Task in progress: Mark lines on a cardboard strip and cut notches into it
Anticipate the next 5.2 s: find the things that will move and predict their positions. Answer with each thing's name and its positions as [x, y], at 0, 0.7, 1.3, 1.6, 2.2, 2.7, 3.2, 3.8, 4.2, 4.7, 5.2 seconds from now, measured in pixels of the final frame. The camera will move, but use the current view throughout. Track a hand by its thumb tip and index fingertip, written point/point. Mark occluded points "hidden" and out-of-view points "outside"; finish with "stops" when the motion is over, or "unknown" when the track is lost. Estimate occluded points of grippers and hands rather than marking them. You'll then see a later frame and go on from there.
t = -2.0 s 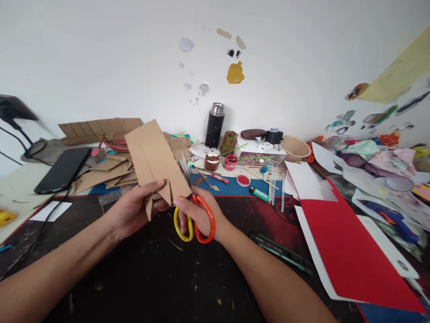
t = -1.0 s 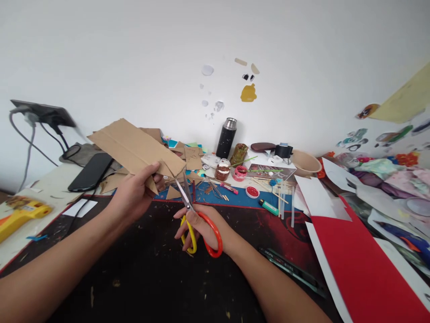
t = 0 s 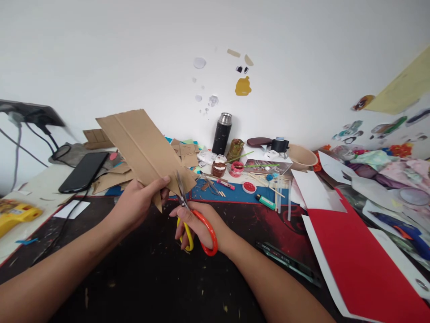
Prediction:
brown cardboard strip: [144, 153] [144, 151] [146, 157] [146, 157] [148, 159] [149, 159] [151, 158] [90, 128] [157, 146] [180, 164] [197, 162]
scissors with red and yellow handles: [187, 210] [190, 210] [191, 210] [191, 210] [192, 210] [191, 211] [191, 209] [188, 214] [205, 195] [205, 198] [216, 192]
left hand: [173, 178]/[164, 194] [177, 182]/[165, 202] [177, 182]/[166, 201] [177, 182]/[167, 201] [177, 182]/[168, 199] [177, 182]/[166, 201] [177, 181]/[168, 199] [142, 150]/[131, 154] [164, 164]/[146, 178] [176, 182]/[160, 201] [182, 189]/[182, 190]
right hand: [174, 207]/[172, 218] [172, 207]/[179, 221] [171, 209]/[182, 221] [171, 208]/[182, 221] [173, 209]/[181, 222] [176, 211]/[183, 222] [172, 211]/[180, 220] [168, 214]/[176, 221] [194, 185]/[189, 198] [188, 193]/[194, 202] [200, 183]/[205, 192]

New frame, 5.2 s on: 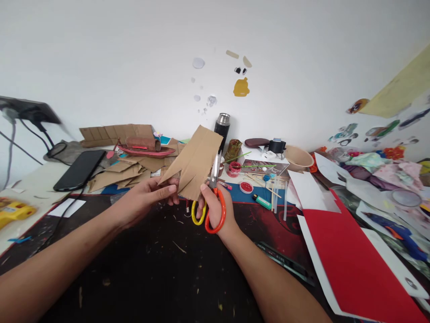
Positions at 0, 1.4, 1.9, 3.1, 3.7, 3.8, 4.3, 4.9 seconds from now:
brown cardboard strip: [195, 161] [142, 128] [158, 133] [162, 139] stops
scissors with red and yellow handles: [213, 192] [184, 211] stops
left hand: [179, 188]/[179, 189] [143, 153]/[137, 152] [155, 162]/[149, 162] [159, 167]/[151, 163] [159, 165]/[152, 163] stops
right hand: [197, 183]/[202, 191] [170, 211]/[167, 216] [168, 211]/[169, 216] [168, 209]/[170, 215] [168, 210]/[170, 215] [167, 210]/[169, 215] [168, 209]/[171, 217] [166, 210]/[175, 218]

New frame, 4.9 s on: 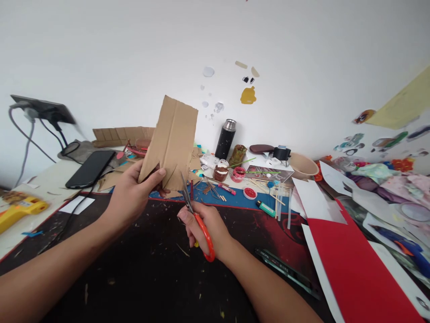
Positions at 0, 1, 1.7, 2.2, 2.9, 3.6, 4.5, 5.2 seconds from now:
brown cardboard strip: [171, 144] [171, 146] [170, 146] [174, 146] [174, 149] [173, 149] [174, 148] [175, 153]
left hand: [168, 170]/[163, 168] [169, 170]/[164, 170] [168, 171]/[162, 170] [172, 173]/[163, 171] [176, 177]/[165, 174] [175, 179]/[164, 174] [175, 177]/[164, 178] [174, 178]/[164, 178]

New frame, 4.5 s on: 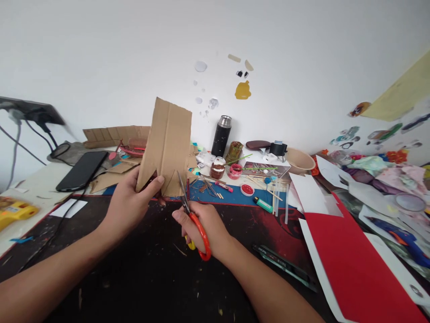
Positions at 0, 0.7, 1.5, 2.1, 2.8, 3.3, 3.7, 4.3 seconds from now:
brown cardboard strip: [167, 146] [168, 152] [173, 143] [162, 149] [160, 146] [162, 151] [164, 151] [165, 156]
left hand: [168, 176]/[158, 178] [167, 178]/[158, 178] [168, 172]/[163, 176] [167, 173]/[156, 179] [165, 172]/[152, 179] [166, 173]/[155, 182] [169, 175]/[157, 184] [172, 176]/[159, 188]

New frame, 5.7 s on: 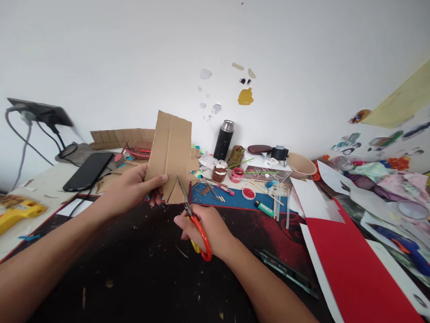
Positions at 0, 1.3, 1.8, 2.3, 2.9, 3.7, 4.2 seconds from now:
left hand: [175, 179]/[162, 187] [175, 179]/[161, 192] [175, 179]/[162, 191] [174, 179]/[160, 191] [172, 176]/[159, 183] [168, 174]/[154, 182] [173, 179]/[159, 189]
right hand: [170, 221]/[180, 225] [172, 219]/[183, 225] [180, 216]/[191, 228] [179, 218]/[185, 228] [167, 221]/[179, 225] [165, 225]/[176, 225] [162, 230]/[176, 223]

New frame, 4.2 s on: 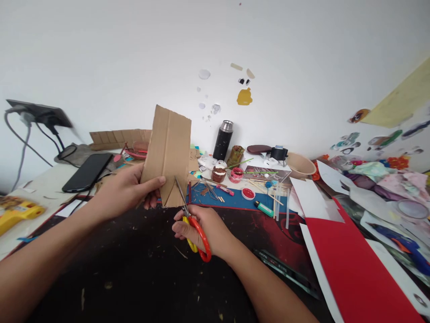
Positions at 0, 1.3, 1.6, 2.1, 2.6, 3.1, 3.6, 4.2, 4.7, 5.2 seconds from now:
brown cardboard strip: [168, 155] [171, 164] [172, 164] [173, 164] [173, 164] [170, 160] [172, 160] [173, 164] stops
left hand: [171, 180]/[157, 190] [179, 187]/[163, 197] [178, 187]/[162, 197] [177, 185]/[163, 197] [177, 184]/[163, 199] [175, 183]/[160, 196] [177, 187]/[162, 194] [179, 189]/[165, 199] stops
right hand: [161, 230]/[175, 224] [174, 213]/[185, 228] [176, 214]/[187, 229] [180, 215]/[189, 228] [179, 216]/[188, 229] [169, 222]/[179, 228] [165, 222]/[178, 224] [171, 216]/[183, 225] [171, 217]/[182, 227] [178, 217]/[181, 229]

